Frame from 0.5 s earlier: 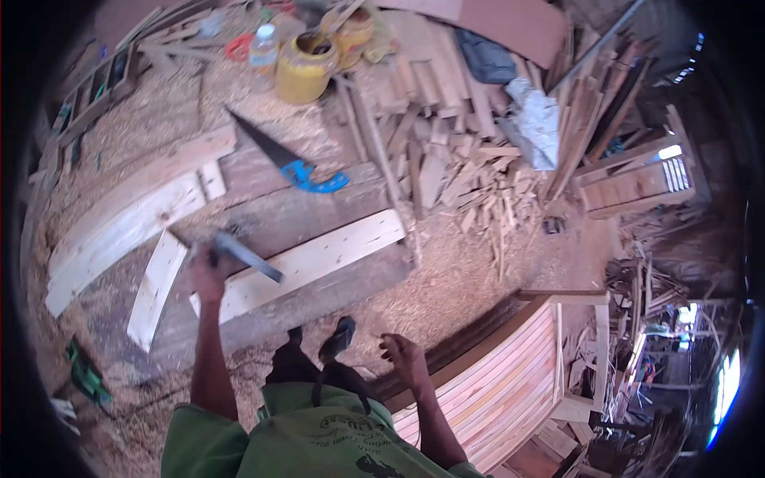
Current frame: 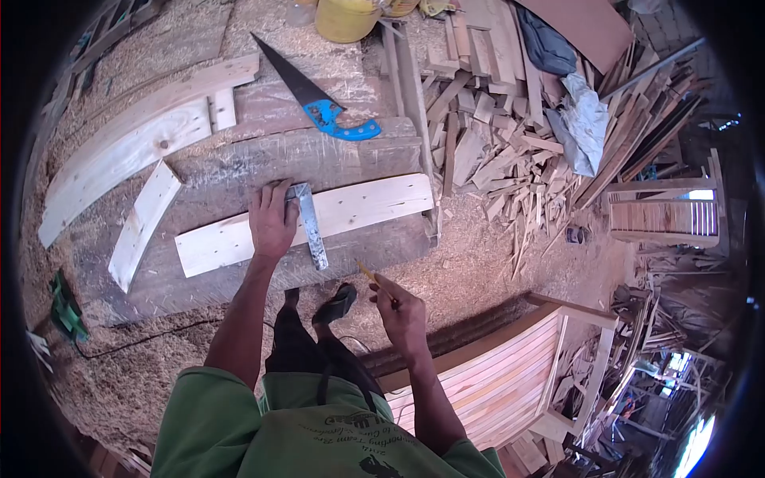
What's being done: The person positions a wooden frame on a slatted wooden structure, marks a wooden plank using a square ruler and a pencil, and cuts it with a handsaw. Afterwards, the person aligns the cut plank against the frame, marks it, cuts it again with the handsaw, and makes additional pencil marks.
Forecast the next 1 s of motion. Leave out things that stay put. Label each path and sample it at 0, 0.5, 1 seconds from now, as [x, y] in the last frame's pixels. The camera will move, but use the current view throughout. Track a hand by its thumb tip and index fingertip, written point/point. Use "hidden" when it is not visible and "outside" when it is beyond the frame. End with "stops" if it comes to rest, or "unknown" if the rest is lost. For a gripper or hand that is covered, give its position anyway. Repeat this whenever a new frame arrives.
yellow pencil: [369, 275] [341, 220] [343, 267]
right hand: [382, 291]/[379, 276] [352, 243]/[349, 222] [365, 275]/[358, 259]

